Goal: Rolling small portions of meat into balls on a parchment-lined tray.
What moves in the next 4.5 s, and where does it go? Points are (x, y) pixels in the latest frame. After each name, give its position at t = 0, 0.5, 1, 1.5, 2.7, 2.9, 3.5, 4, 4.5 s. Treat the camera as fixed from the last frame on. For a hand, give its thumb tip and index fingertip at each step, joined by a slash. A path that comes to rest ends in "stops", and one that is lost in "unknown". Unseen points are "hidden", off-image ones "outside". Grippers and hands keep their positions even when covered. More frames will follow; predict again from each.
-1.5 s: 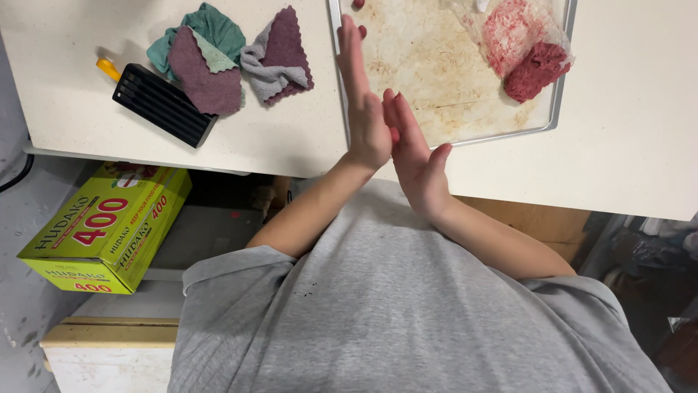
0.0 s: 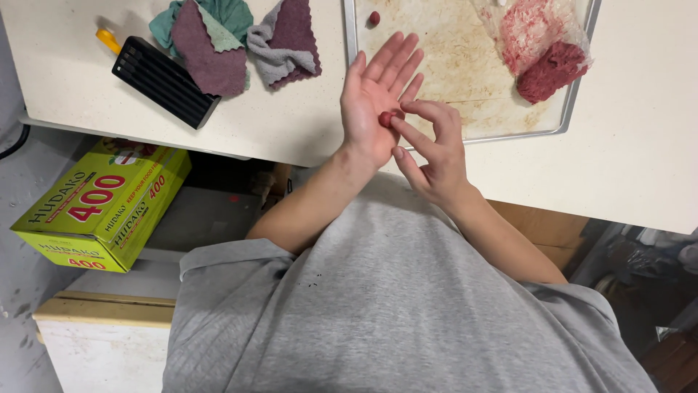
small red meatball: (387, 119) (403, 102) hidden hidden (396, 140) (403, 140) (403, 111) hidden hidden
left hand: (362, 56)/(403, 34) (386, 50)/(434, 33) (400, 60)/(427, 20) (379, 47)/(413, 8) (354, 35)/(406, 12) (361, 44)/(411, 23) (398, 46)/(442, 31) (407, 56)/(450, 30) (357, 41)/(416, 16)
right hand: (398, 146)/(393, 121) (451, 132)/(445, 69) (455, 132)/(443, 44) (426, 158)/(426, 69) (393, 164)/(397, 128) (400, 147)/(406, 130) (415, 133)/(416, 102) (432, 144)/(428, 48) (410, 159)/(414, 75)

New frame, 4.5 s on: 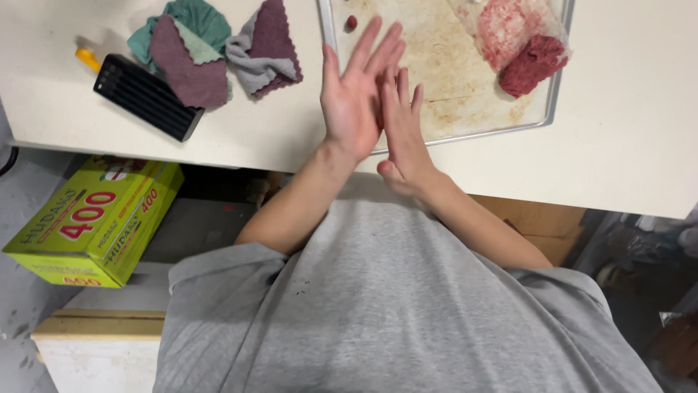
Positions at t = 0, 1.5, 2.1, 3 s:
left hand: (328, 49)/(384, 21) (252, 62)/(287, 37) (418, 95)/(422, 92) (491, 86)/(494, 77)
right hand: (386, 163)/(386, 78) (359, 66)/(356, 51) (550, 77)/(553, 69) (553, 43)/(550, 34)

